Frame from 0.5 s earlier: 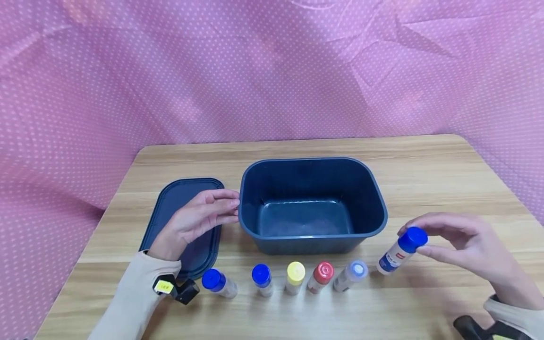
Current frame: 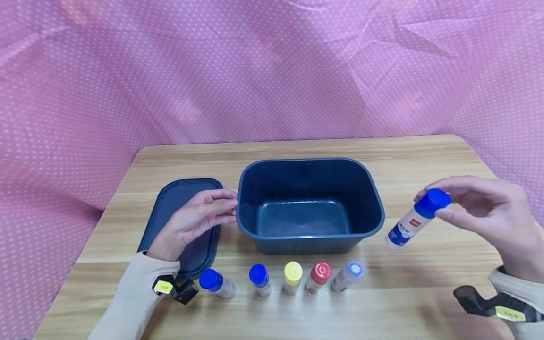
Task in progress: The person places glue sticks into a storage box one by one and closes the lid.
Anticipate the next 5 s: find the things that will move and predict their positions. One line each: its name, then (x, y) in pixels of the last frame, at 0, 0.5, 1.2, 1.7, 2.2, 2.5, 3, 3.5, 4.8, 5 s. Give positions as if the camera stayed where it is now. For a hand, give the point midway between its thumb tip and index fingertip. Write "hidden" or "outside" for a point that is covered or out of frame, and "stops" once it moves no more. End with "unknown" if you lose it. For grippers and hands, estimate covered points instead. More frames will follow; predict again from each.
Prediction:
blue-capped glue stick with blue and white label: (417, 218) (413, 201) (415, 180) (379, 174) (349, 185) (342, 186) (338, 192) stops
right hand: (428, 201) (425, 183) (435, 156) (395, 154) (351, 169) (342, 174) (336, 181) (339, 177) (390, 232) (374, 252)

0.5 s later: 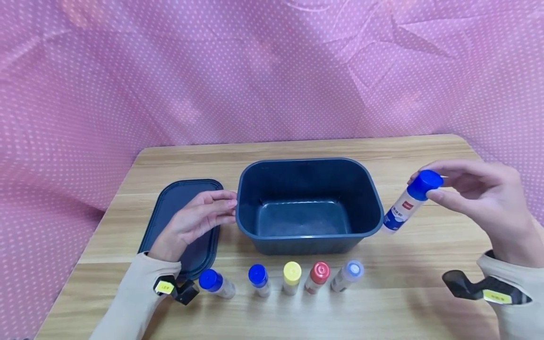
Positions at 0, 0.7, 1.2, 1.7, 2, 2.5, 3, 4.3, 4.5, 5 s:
blue-capped glue stick with blue and white label: (411, 201) (413, 180) (378, 174) (348, 185) (341, 186) (338, 192) stops
right hand: (423, 183) (432, 156) (393, 154) (350, 169) (341, 174) (335, 181) (338, 177) (389, 232) (372, 252) (343, 279)

